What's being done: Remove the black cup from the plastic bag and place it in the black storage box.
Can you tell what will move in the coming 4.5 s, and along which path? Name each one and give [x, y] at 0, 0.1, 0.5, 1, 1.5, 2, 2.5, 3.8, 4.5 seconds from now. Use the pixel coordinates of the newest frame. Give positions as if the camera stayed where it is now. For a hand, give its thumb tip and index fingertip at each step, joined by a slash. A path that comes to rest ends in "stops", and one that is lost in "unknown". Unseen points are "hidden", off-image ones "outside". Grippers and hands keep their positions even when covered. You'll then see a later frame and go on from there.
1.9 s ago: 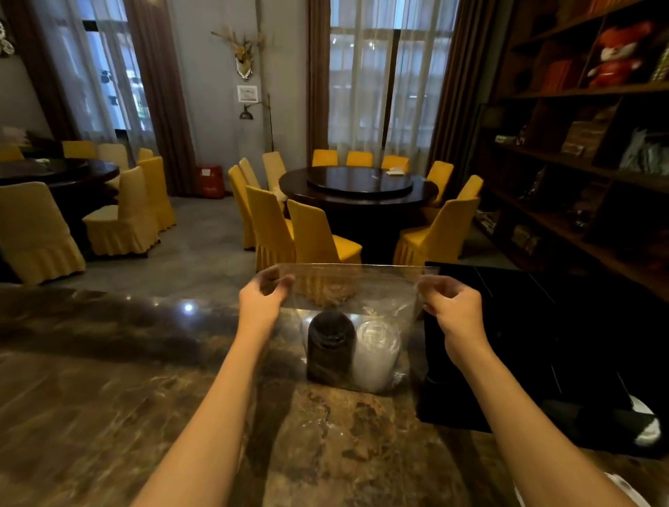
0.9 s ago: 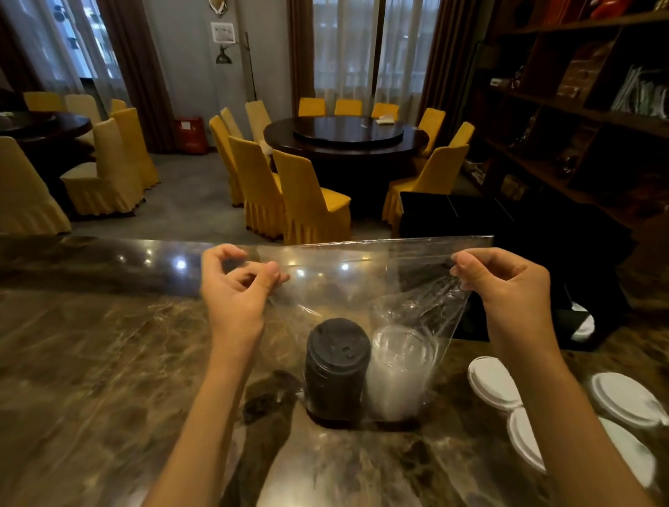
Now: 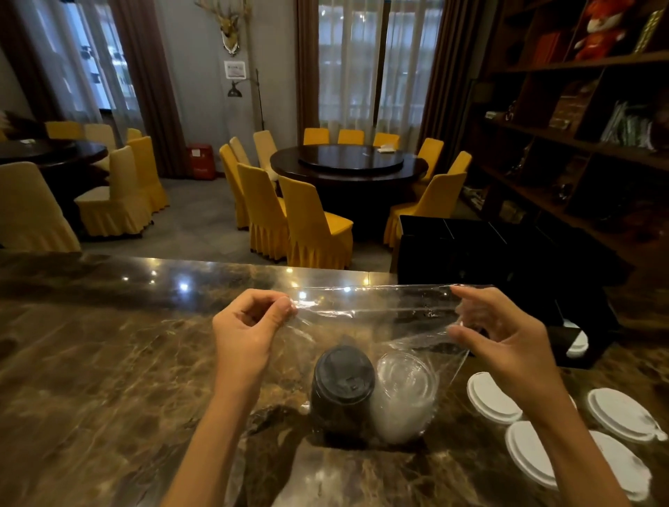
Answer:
clear plastic bag: [374, 355] [376, 355] [376, 344] [376, 350] [369, 349] [379, 348] [384, 346] [397, 349] [403, 337]
black cup-shaped stack of lids: [343, 391] [343, 391] [343, 391] [343, 391] [343, 391] [335, 388] [341, 387] [337, 389] [344, 362]
left hand: [288, 301]/[289, 295] [287, 292]/[290, 293] [276, 257]/[286, 264] [284, 246]/[296, 256] [295, 246]/[306, 258] [285, 369]/[292, 353] [344, 428]/[325, 355] [304, 415]/[316, 398] [319, 413]/[316, 384]
right hand: [449, 331]/[450, 288] [454, 318]/[448, 293] [470, 267]/[461, 276] [352, 279]/[321, 267] [353, 366]/[334, 359] [322, 373]/[327, 369] [320, 372]/[324, 369] [340, 361]/[337, 358] [339, 343]/[325, 348]

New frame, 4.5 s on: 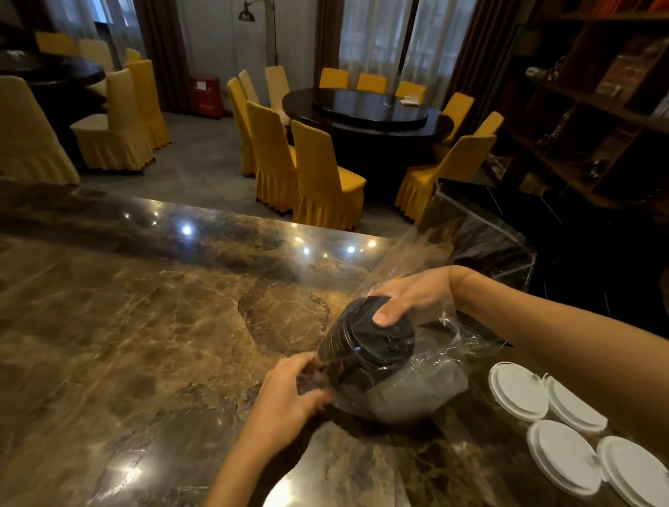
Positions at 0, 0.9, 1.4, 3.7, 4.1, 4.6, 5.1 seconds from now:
clear plastic bag: [429, 319] [387, 321] [400, 307] stops
black cup-shaped stack of lids: [366, 345] [456, 206] [596, 246] [457, 271] [453, 275] [449, 278] [448, 278]
left hand: [331, 393]/[330, 364] [398, 385]/[415, 383] [593, 329]/[571, 254] [457, 253]/[463, 256] [450, 261]/[428, 237] [448, 259]/[421, 248] [447, 259]/[425, 255]
right hand: [366, 327]/[345, 327] [526, 168]/[446, 183] [654, 226]/[593, 231] [444, 311]/[439, 300] [451, 320]/[443, 307] [465, 329]/[444, 319] [462, 331]/[448, 320]

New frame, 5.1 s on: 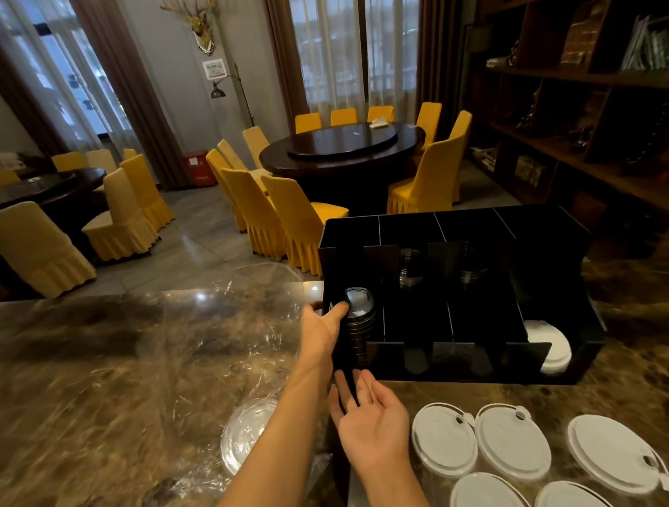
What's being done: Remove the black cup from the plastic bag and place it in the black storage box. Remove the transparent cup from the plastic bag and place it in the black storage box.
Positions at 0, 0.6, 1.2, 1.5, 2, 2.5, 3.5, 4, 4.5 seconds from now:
clear plastic bag: [232, 387] [232, 387] [232, 387] [232, 387] [232, 387] [294, 406] [316, 448] [245, 429] [196, 407]
transparent cup-shaped stack of lids: [247, 435] [247, 435] [247, 435] [247, 435] [268, 472] [254, 475] [256, 443] [299, 426] [376, 395]
left hand: [344, 303]/[328, 302] [340, 301]/[313, 304] [123, 490]/[96, 476] [226, 485]/[180, 415] outside/[185, 501] [245, 503]/[250, 486] [223, 440]/[228, 430] [112, 442]/[122, 444] [214, 363]/[209, 338]
right hand: [366, 382]/[363, 369] [372, 387]/[364, 371] [258, 266]/[218, 268] [240, 361]/[224, 379] [270, 484]/[253, 435] [231, 466]/[246, 432] [270, 415]/[254, 418] [319, 408]/[296, 402] [394, 392]/[371, 375]

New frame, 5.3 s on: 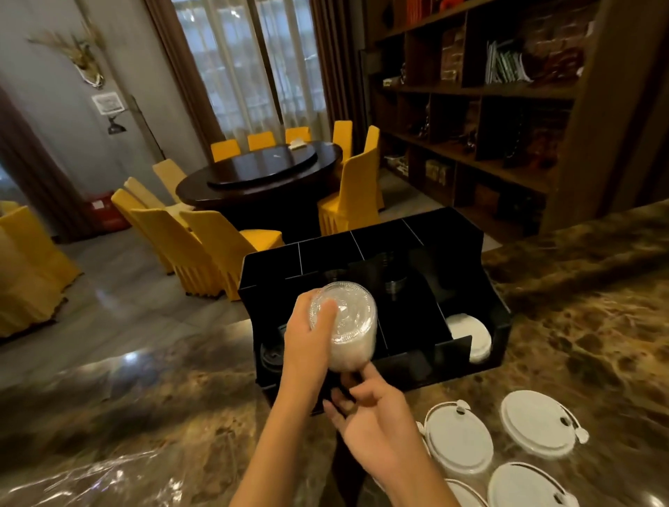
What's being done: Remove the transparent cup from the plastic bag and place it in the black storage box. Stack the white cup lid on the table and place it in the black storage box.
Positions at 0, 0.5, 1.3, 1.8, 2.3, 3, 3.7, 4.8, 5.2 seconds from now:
transparent cup-shaped stack of lids: [345, 325] [351, 338] [357, 348] [351, 346] stops
white cup lid: [421, 439] [421, 439] [421, 439] [421, 439] [406, 435] [403, 481] outside outside outside
white cup lid: [465, 494] [465, 494] [465, 494] [465, 494] [465, 494] [465, 494] [465, 494] outside outside
left hand: [332, 301]/[334, 290] [338, 321]/[334, 312] [344, 324]/[337, 338] [379, 466]/[373, 420] [424, 492]/[399, 413] outside/[416, 457] outside outside outside
right hand: [346, 397]/[339, 349] [352, 373]/[337, 377] [383, 411]/[366, 394] [565, 501]/[551, 476] outside outside outside outside outside

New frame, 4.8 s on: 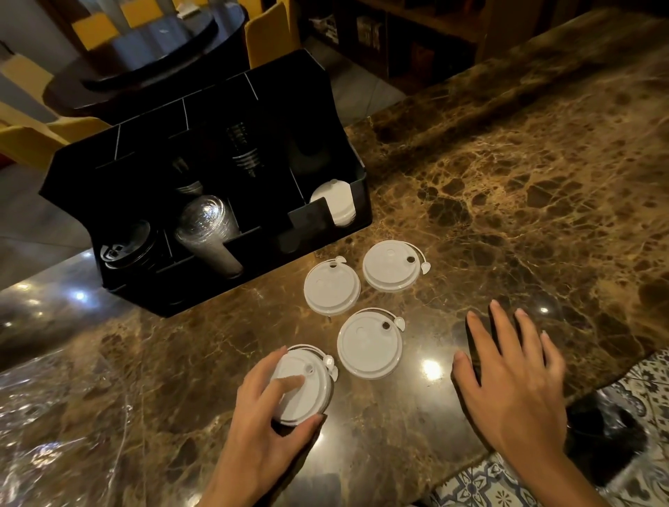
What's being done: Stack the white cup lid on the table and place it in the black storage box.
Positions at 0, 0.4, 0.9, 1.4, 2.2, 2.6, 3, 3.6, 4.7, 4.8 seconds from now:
white cup lid: [302, 386] [305, 390] [309, 393] [302, 392] [373, 341] [376, 344] [330, 275] [330, 279] [403, 262] [404, 262]
white cup lid: [331, 287] [331, 287] [331, 287] [331, 287] [331, 287] [331, 287] [331, 287] [330, 287] [400, 270] [401, 271]
white cup lid: [305, 389] [309, 393] [310, 397] [303, 395] [372, 343] [376, 346] [330, 278] [330, 282] [402, 265] [403, 265]
white cup lid: [370, 343] [370, 343] [370, 343] [370, 343] [370, 343] [377, 348] [331, 280] [332, 283] [402, 265] [403, 266]
left hand: [326, 420]/[308, 386] [324, 426]/[309, 372] [324, 429]/[319, 379] [325, 429]/[307, 382] [398, 372]/[378, 330] [405, 372]/[385, 336] [359, 286]/[327, 258] [359, 294]/[330, 267] [408, 295]/[412, 251] [412, 299]/[409, 256]
right hand: [465, 354]/[480, 321] [466, 353]/[479, 322] [465, 353]/[478, 322] [465, 354]/[477, 323] [463, 357]/[475, 326] [465, 360]/[475, 327] [465, 357]/[473, 329] [465, 357]/[472, 328] [465, 359]/[467, 332] [465, 359]/[466, 331]

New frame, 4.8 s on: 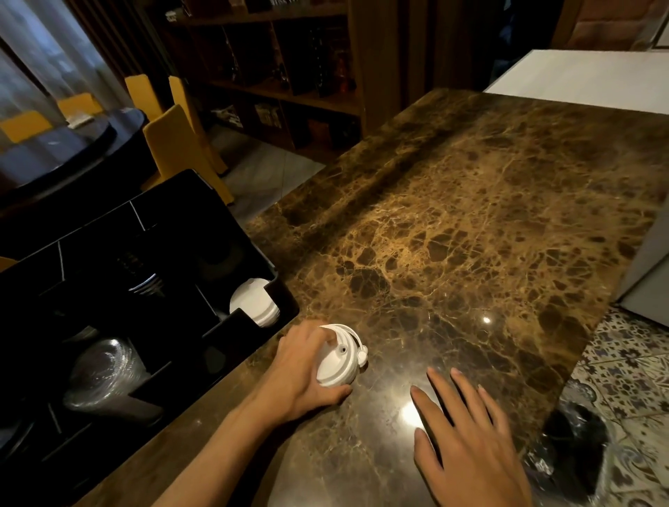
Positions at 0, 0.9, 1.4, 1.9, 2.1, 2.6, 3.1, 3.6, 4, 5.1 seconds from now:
white cup lid: [336, 354] [340, 392] [287, 359] [211, 264] [219, 263] [243, 277] [248, 285] [250, 288] [252, 290] hidden
white cup lid: [338, 358] [342, 395] [291, 361] [224, 268] [232, 267] [253, 281] [257, 288] [259, 292] [260, 295] hidden
white cup lid: [339, 360] [343, 394] [294, 359] [231, 270] [239, 270] [258, 283] [261, 290] [264, 294] [266, 296] hidden
white cup lid: [337, 355] [341, 393] [288, 360] [215, 265] [222, 264] [247, 278] [250, 286] [253, 290] [254, 292] hidden
white cup lid: [337, 356] [341, 393] [290, 359] [222, 267] [230, 267] [250, 280] [255, 288] [257, 291] [259, 294] hidden
left hand: [354, 390]/[339, 345] [356, 390]/[328, 363] [289, 336]/[271, 329] [218, 278]/[215, 263] [227, 277]/[217, 258] [249, 295]/[239, 285] [260, 303]/[253, 295] [260, 305]/[249, 284] [256, 311]/[252, 291] unknown
right hand: [422, 438]/[416, 403] [422, 438]/[416, 406] [294, 393]/[291, 349] [222, 275]/[205, 265] [225, 296]/[209, 258] [240, 329]/[226, 290] [267, 352]/[258, 316] [294, 390]/[270, 377] [295, 398]/[280, 390] outside

